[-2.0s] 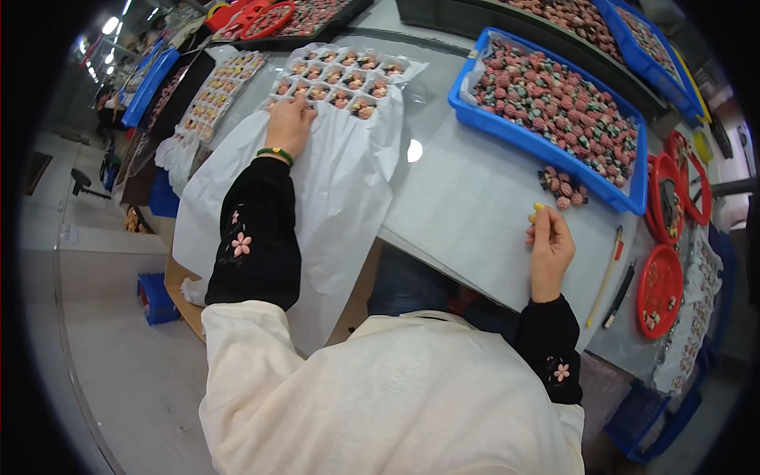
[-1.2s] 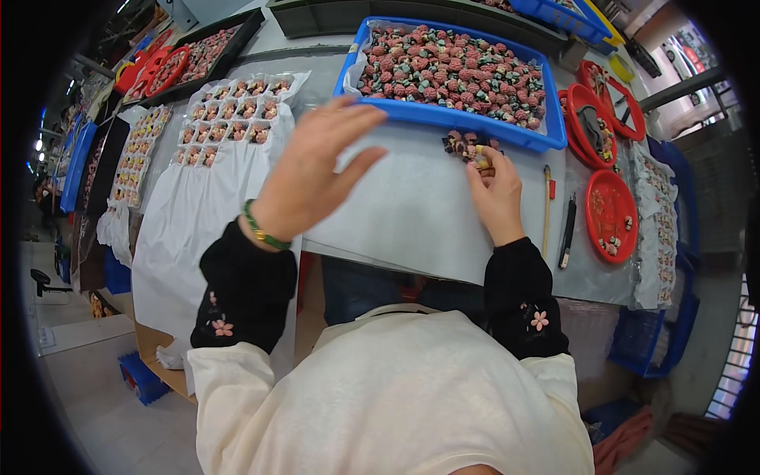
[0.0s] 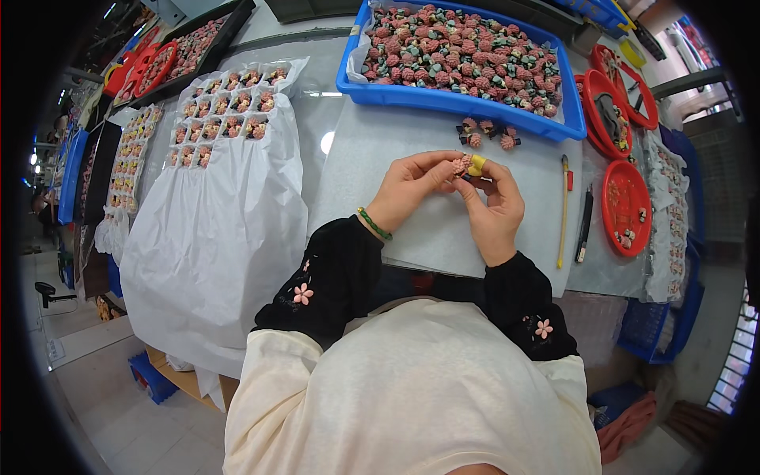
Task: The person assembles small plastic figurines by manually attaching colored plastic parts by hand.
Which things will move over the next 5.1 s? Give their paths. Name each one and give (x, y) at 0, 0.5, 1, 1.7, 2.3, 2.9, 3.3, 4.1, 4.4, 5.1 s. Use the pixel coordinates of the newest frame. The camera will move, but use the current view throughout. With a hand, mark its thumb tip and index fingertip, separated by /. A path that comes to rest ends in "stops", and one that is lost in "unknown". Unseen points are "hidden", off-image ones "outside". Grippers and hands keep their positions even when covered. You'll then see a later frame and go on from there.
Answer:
pink and black figurine: (462, 166) (448, 166) (430, 180) (429, 162) (428, 156) (443, 156) (440, 175) hidden hidden (221, 159)
pink and black figurine: (473, 139) (470, 141) (450, 166) (450, 164) (447, 164) (449, 177) (455, 173) hidden hidden (222, 163)
pink and black figurine: hidden hidden hidden hidden hidden (472, 139) (472, 139) (472, 139) (472, 139) (461, 172)
left hand: (449, 167)/(460, 156) (437, 158)/(448, 144) (440, 157)/(453, 160) (440, 170)/(446, 147) (443, 169)/(440, 145) (440, 160)/(446, 140) (460, 183)/(458, 152) (234, 154)/(218, 136) (246, 159)/(211, 142) (454, 162)/(456, 154)
right hand: (460, 183)/(473, 158) (467, 159)/(470, 143) (452, 176)/(455, 156) (453, 177)/(469, 151) (457, 176)/(476, 145) (459, 172)/(463, 160) (475, 164)/(469, 153) (522, 147)/(470, 139) (475, 158)/(477, 139) (470, 170)/(464, 158)

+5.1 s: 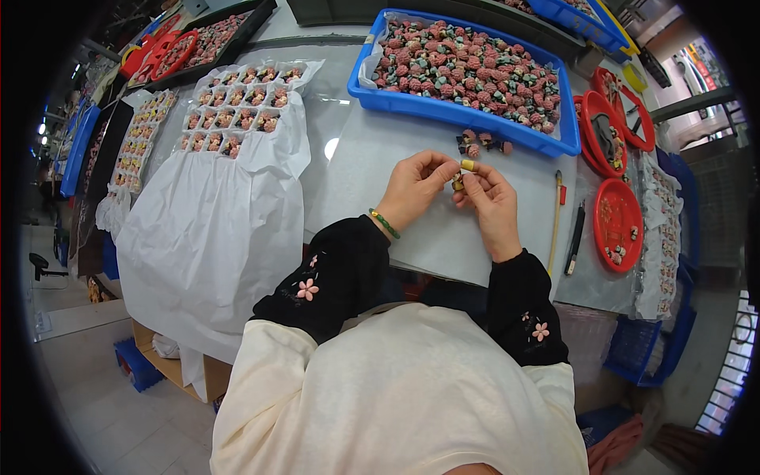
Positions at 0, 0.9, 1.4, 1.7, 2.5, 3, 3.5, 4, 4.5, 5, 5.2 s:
pink and black figurine: (458, 180) (441, 165) (442, 173) (450, 175) (461, 182) (451, 180) (436, 161) (431, 181) (425, 166) (439, 162) (439, 173)
pink and black figurine: (471, 150) (473, 157) (467, 156) (467, 156) (467, 156) (467, 156) (467, 156) (465, 162) (451, 170) (457, 182) (455, 170)
wooden-handled brush: (555, 223) (555, 223) (559, 214) (555, 225) (534, 174) (518, 226) (553, 225) stops
left hand: (452, 170)/(454, 163) (430, 153)/(445, 147) (434, 162)/(450, 154) (442, 170)/(453, 158) (451, 176)/(461, 165) (444, 173)/(455, 164) (429, 150)/(441, 144) (435, 149)/(451, 155) (447, 172)/(450, 159) (443, 163)/(448, 147) (453, 181)/(460, 155)
right hand: (467, 178)/(461, 167) (472, 168)/(476, 151) (550, 207)/(559, 192) (556, 218)/(563, 200) (500, 168)/(488, 170) (513, 197)/(513, 188) (512, 185)/(509, 163) (466, 166)/(469, 151) (455, 180)/(473, 153) (463, 176)/(472, 164) (458, 172)/(464, 168)

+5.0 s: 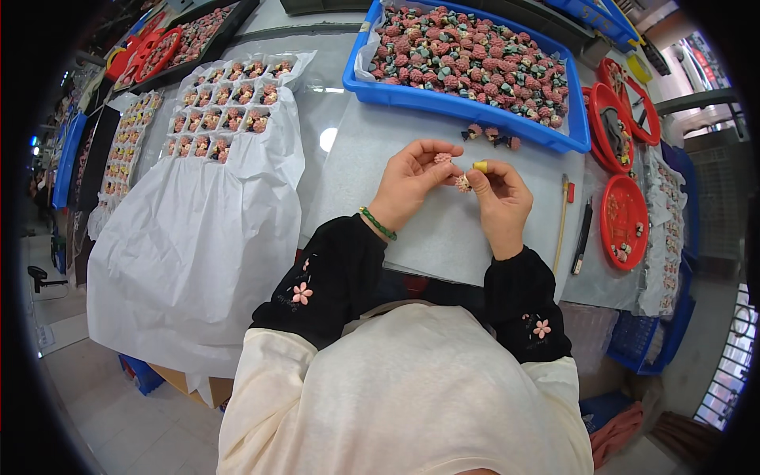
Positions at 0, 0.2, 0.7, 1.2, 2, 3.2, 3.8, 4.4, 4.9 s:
pink and black figurine: (443, 160) (443, 172) (335, 150) (222, 142) hidden (247, 147) stops
pink and black figurine: (463, 182) (460, 169) (344, 146) (227, 139) hidden (247, 156) stops
pink and black figurine: (473, 132) (473, 132) (473, 132) (473, 132) (471, 136) (441, 170) (424, 178) (433, 170) (451, 187)
pink and black figurine: (492, 134) (492, 134) (492, 134) (492, 134) hidden (493, 136) (452, 174) (457, 182) (463, 187)
left hand: (448, 162)/(453, 143) (458, 180)/(465, 152) (542, 76)/(524, 35) (237, 141)/(234, 131) (287, 162)/(257, 123) (430, 164)/(441, 151) (439, 166)/(449, 160) (437, 171)/(444, 150) (464, 194)/(462, 162)
right hand: (469, 176)/(478, 162) (464, 171)/(470, 166) (510, 159)/(492, 150) (495, 160)/(477, 155) (473, 145)/(473, 132) (470, 159)/(484, 144) (453, 182)/(461, 162) (461, 183)/(469, 168) (491, 163)/(474, 159)

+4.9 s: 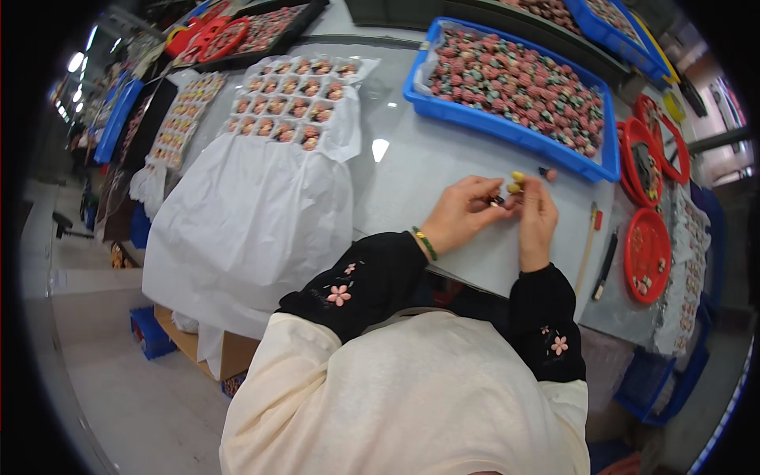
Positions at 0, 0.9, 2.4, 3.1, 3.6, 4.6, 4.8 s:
pink and black figurine: (493, 199) (220, 153) hidden hidden hidden hidden hidden
pink and black figurine: (503, 202) (222, 154) hidden hidden hidden hidden hidden
left hand: (503, 208)/(505, 179) (222, 160)/(222, 142) (276, 140)/(266, 99) (479, 27)/(464, 9) (504, 10)/outside (508, 10)/outside (515, 18)/outside
right hand: (530, 183)/(516, 179) (542, 183)/(524, 178) (541, 186)/(551, 166) (563, 94)/(574, 67) (519, 6)/outside (523, 11)/outside (514, 8)/outside

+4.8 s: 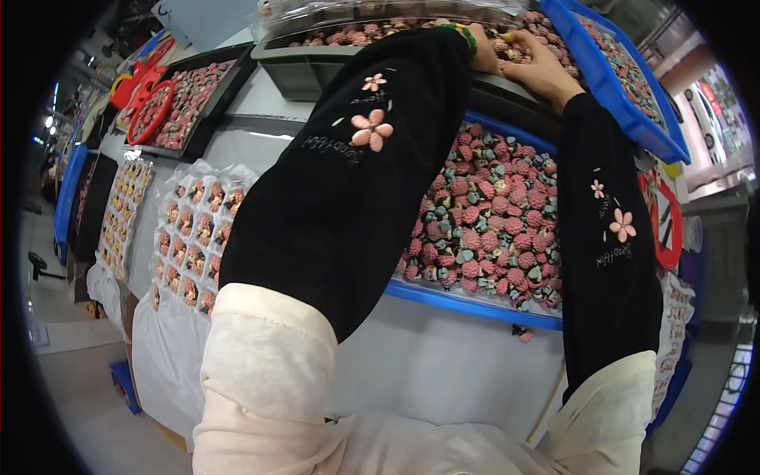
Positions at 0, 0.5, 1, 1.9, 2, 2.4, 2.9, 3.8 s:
handful of pink and black figurines: (505, 50) (501, 48) (503, 51) (522, 48) (523, 43) (547, 27) (525, 290) (473, 347)
left hand: (502, 78)/(475, 43) (505, 80)/(489, 38) (496, 78)/(492, 44) (527, 77)/(526, 40) (533, 72)/(531, 30) (576, 58)/(582, 16) (542, 333)/(572, 252) (427, 387)/(423, 352)
right hand: (504, 67)/(508, 38) (505, 64)/(503, 50) (497, 54)/(497, 49) (519, 33)/(514, 40) (530, 28)/(524, 32) (563, 5)/(558, 3) (568, 299)/(560, 235) (511, 385)/(524, 371)

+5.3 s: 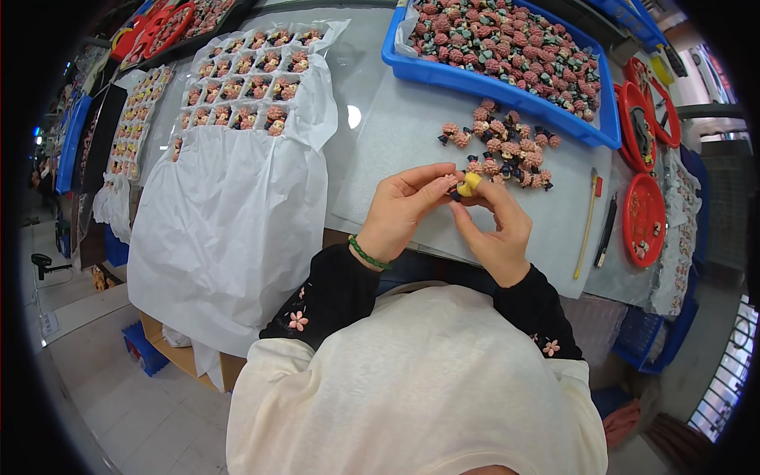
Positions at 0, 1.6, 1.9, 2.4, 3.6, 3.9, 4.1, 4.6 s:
pink and black figurine: (456, 185) (435, 180) (438, 183) (447, 185) hidden hidden hidden (179, 155)
pink and black figurine: hidden (472, 183) (469, 187) (462, 186) hidden hidden hidden (178, 163)
pink and black figurine: (449, 132) (449, 132) (449, 132) (449, 132) (449, 132) (449, 132) (436, 135) (450, 162)
left hand: (442, 181)/(455, 163) (456, 181)/(464, 169) (455, 190)/(463, 168) (457, 199)/(463, 168) (205, 138)/(183, 124) (219, 135)/(190, 125) (208, 138)/(182, 127) (421, 178)/(427, 166)
right hand: (458, 206)/(472, 178) (473, 195)/(482, 169) (472, 200)/(491, 168) (467, 195)/(470, 183) (481, 183)/(475, 175) (465, 148)/(466, 127) (447, 139)/(437, 123) (467, 157)/(458, 144)

